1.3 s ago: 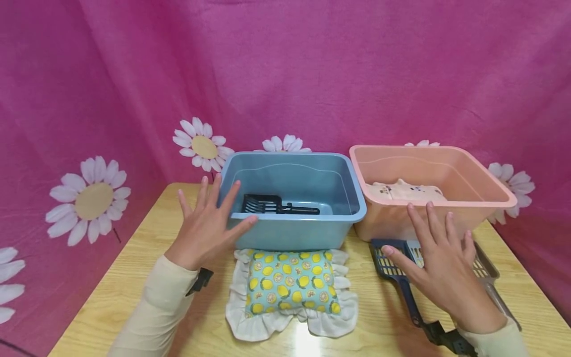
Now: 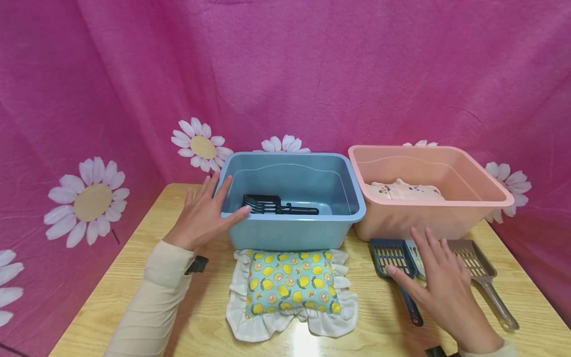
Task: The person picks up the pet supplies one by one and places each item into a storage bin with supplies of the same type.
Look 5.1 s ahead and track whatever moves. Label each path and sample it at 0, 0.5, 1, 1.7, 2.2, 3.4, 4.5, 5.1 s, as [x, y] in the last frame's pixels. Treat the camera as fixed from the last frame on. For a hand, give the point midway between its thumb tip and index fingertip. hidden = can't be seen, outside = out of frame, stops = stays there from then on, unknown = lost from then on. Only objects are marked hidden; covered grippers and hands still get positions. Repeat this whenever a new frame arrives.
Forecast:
right hand: [399, 244] [395, 254] [397, 261] [399, 271] [401, 276] [404, 281] [414, 278] [422, 277]

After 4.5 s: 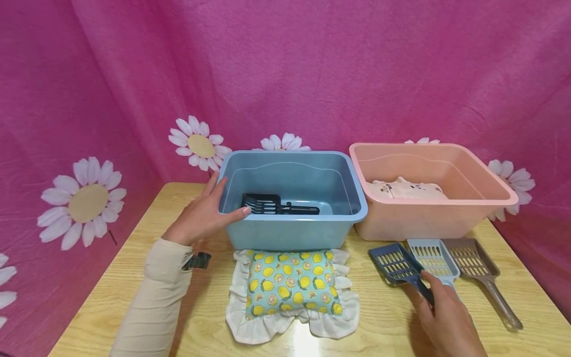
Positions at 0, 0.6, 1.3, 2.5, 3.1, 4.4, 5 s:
dark blue litter scoop: [404, 272] [409, 266] [411, 264] [415, 264] [419, 259] [399, 226] [387, 214]
right hand: [416, 278] [425, 278] [428, 275] [435, 277] [439, 272] [420, 239] [408, 224]

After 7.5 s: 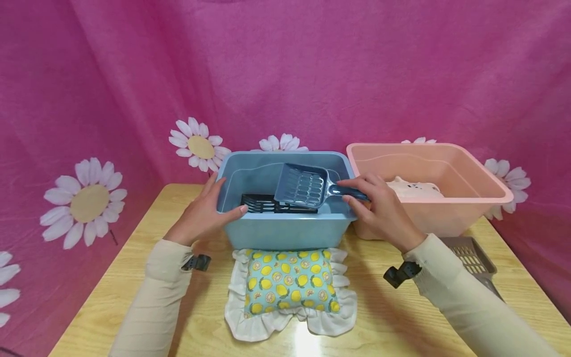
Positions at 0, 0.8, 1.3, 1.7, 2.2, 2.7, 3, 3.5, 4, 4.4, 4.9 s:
dark blue litter scoop: [316, 188] [299, 183] [292, 184] [286, 182] [283, 183] [285, 182] [286, 180] [285, 180] [281, 184] [279, 187] [278, 191]
right hand: [343, 192] [324, 185] [319, 184] [312, 181] [308, 182] [310, 182] [312, 182] [312, 183] [310, 184] stops

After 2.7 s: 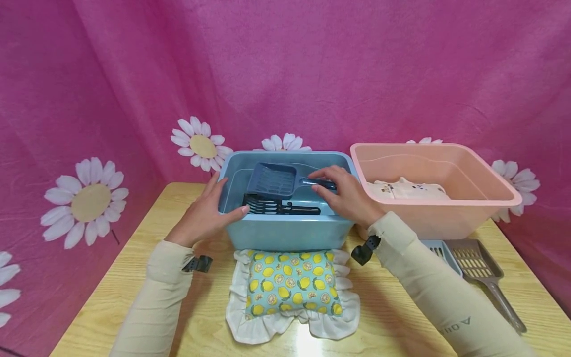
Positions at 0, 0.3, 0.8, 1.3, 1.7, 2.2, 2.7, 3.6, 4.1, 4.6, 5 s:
dark blue litter scoop: [287, 182] [289, 181] [287, 180] [284, 185] [282, 188] [280, 191] [284, 198] hidden hidden hidden hidden
right hand: [313, 182] [315, 183] [315, 184] [313, 185] [311, 186] [310, 185] [309, 187] [306, 191] [306, 192] [306, 191] [312, 193]

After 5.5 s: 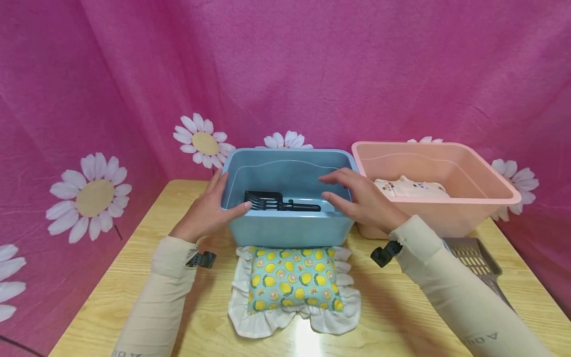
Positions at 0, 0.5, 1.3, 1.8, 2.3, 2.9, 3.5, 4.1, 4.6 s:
right hand: [324, 189] [338, 188] [358, 197] [373, 201] [382, 208] [394, 214] [403, 220] [409, 227] [412, 233]

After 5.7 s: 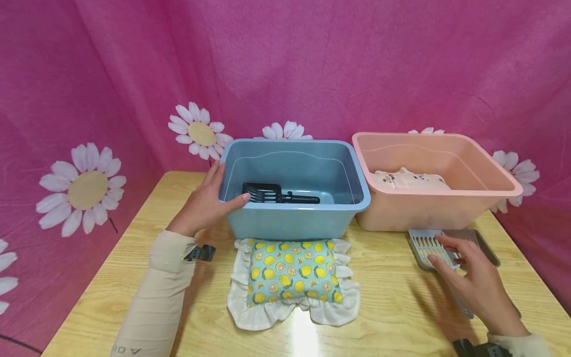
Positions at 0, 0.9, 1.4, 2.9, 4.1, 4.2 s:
right hand: [429, 243] [440, 254] [443, 260] [443, 272] [447, 278] [448, 278]

